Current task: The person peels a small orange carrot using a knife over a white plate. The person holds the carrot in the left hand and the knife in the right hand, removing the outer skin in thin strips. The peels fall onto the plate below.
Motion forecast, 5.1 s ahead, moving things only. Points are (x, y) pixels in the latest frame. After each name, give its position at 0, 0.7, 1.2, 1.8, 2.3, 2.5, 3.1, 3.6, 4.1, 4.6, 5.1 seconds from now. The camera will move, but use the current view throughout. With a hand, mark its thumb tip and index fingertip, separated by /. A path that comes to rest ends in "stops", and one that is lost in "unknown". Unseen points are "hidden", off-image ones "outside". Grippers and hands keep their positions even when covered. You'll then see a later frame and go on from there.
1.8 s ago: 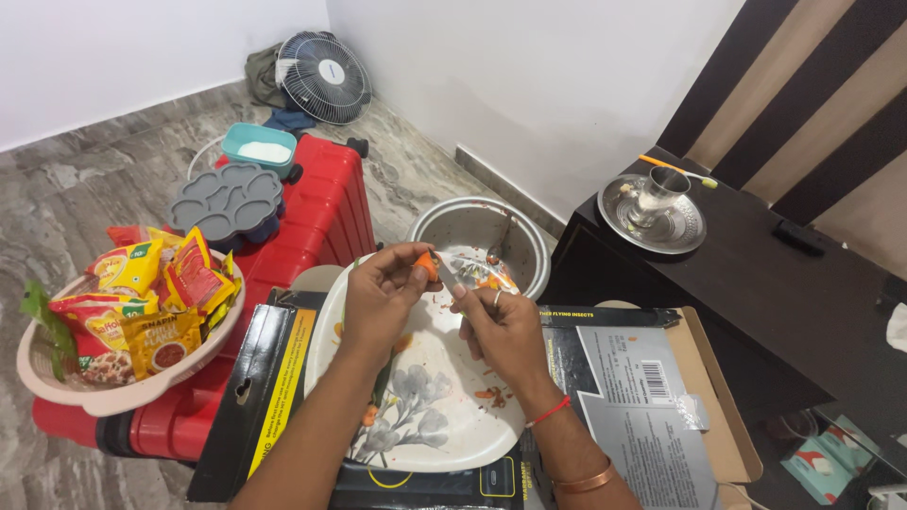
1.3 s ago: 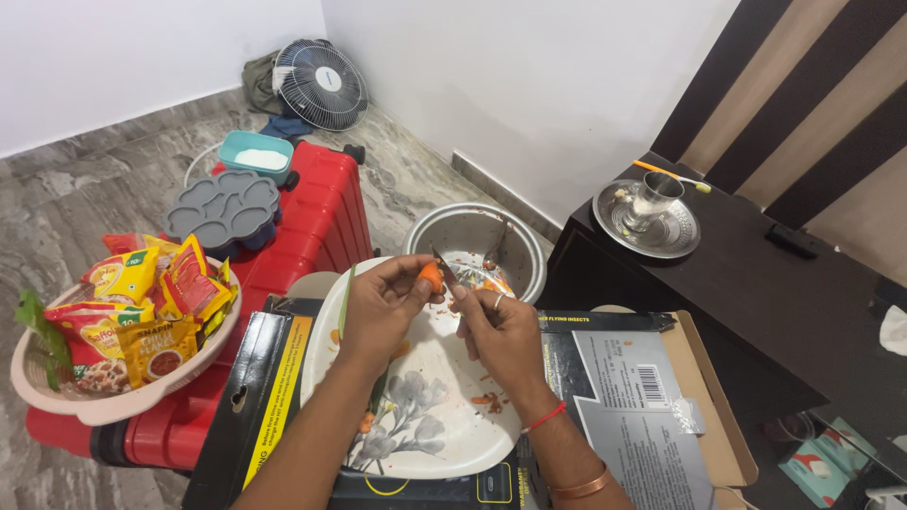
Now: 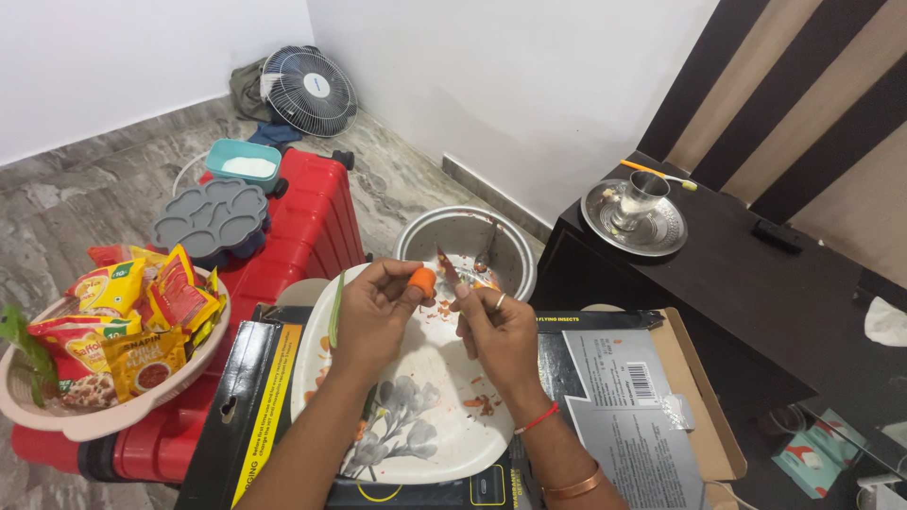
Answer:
small orange carrot piece: (421, 282) (415, 274) (416, 275) (412, 270) (386, 259) stops
small knife with green handle: (456, 282) (444, 292) (447, 291) (454, 286) (460, 294) (436, 316) (442, 327) (409, 341) (451, 341) (460, 341) (443, 394)
left hand: (423, 289)/(420, 270) (415, 281)/(417, 258) (414, 280)/(417, 259) (412, 278)/(414, 256) (387, 264)/(386, 247) (380, 260)/(376, 244) (385, 263)/(381, 247) stops
right hand: (462, 289)/(451, 315) (448, 299)/(443, 316) (453, 297)/(448, 313) (458, 293)/(456, 305) (470, 305)/(467, 295) (441, 324)/(442, 314) (435, 340)/(442, 340) (401, 359)/(410, 359) (444, 350)/(450, 347) (454, 349)/(460, 345) (444, 410)/(450, 397)

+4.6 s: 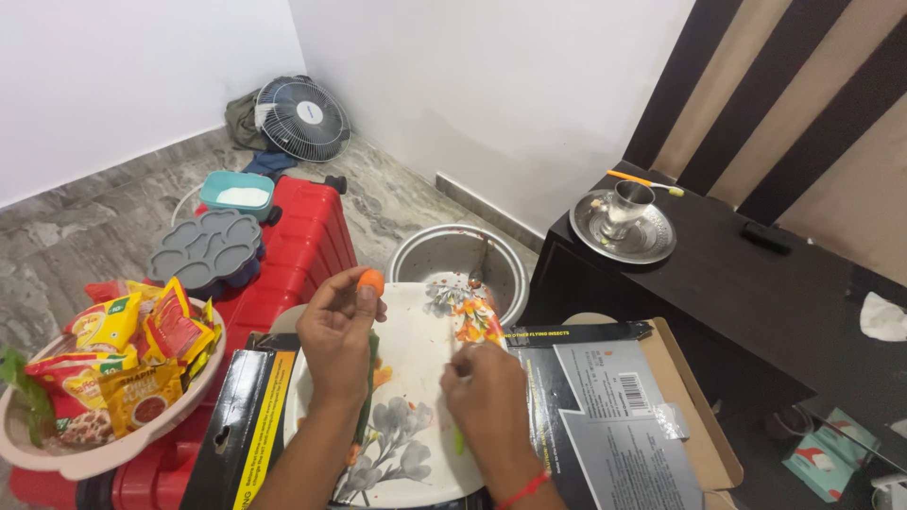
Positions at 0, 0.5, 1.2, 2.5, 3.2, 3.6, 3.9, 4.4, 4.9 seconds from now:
small knife with green handle: (452, 360) (438, 416) (447, 380) (431, 368) (500, 448) (518, 387) (515, 421) (519, 413) (529, 389)
right hand: (447, 368)/(453, 365) (439, 432)/(444, 418) (440, 397)/(445, 384) (431, 382)/(436, 372) (508, 452)/(514, 445) (523, 400)/(520, 389) (530, 423)/(532, 416) (524, 413)/(528, 398) (536, 391)/(536, 380)

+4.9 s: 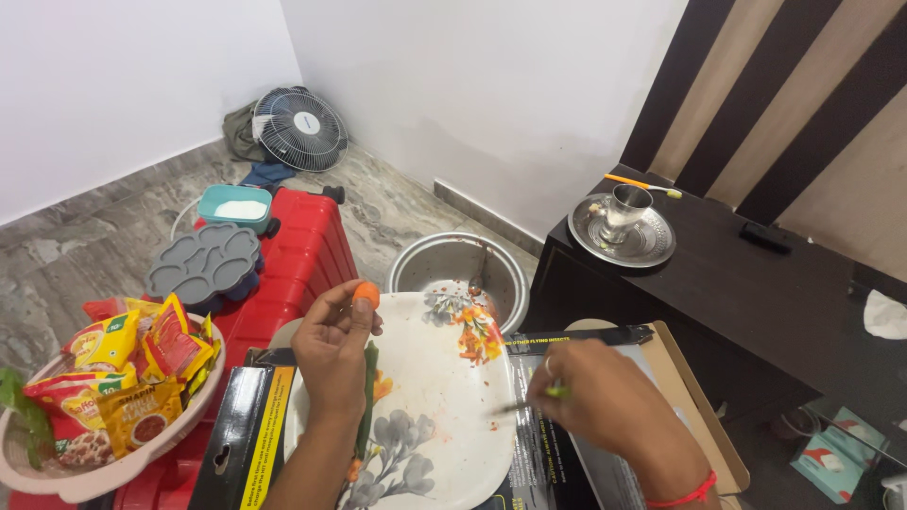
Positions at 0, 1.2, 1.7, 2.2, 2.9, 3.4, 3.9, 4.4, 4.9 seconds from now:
small orange carrot piece: (366, 295) (369, 294) (368, 297) (368, 291) (378, 298) (413, 319) (420, 334) stops
small knife with green handle: (527, 404) (529, 359) (522, 377) (517, 388) (507, 362) (446, 336) (445, 348) stops
left hand: (367, 300)/(362, 285) (370, 301)/(365, 285) (368, 302)/(363, 286) (368, 302)/(363, 286) (379, 309)/(371, 286) (414, 334)/(408, 302) (419, 341)/(423, 313) stops
right hand: (534, 406)/(533, 394) (534, 366)/(541, 362) (538, 382)/(534, 377) (537, 390)/(526, 379) (515, 367)/(512, 349) (451, 351)/(446, 338) (451, 361)/(446, 339) stops

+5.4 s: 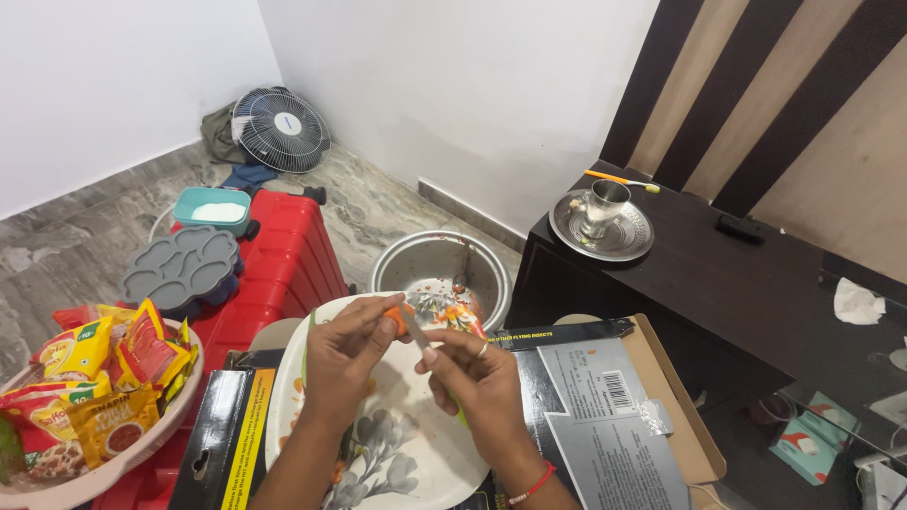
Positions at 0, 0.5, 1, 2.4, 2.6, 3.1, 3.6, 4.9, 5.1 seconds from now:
small knife with green handle: (424, 344) (413, 360) (430, 339) stops

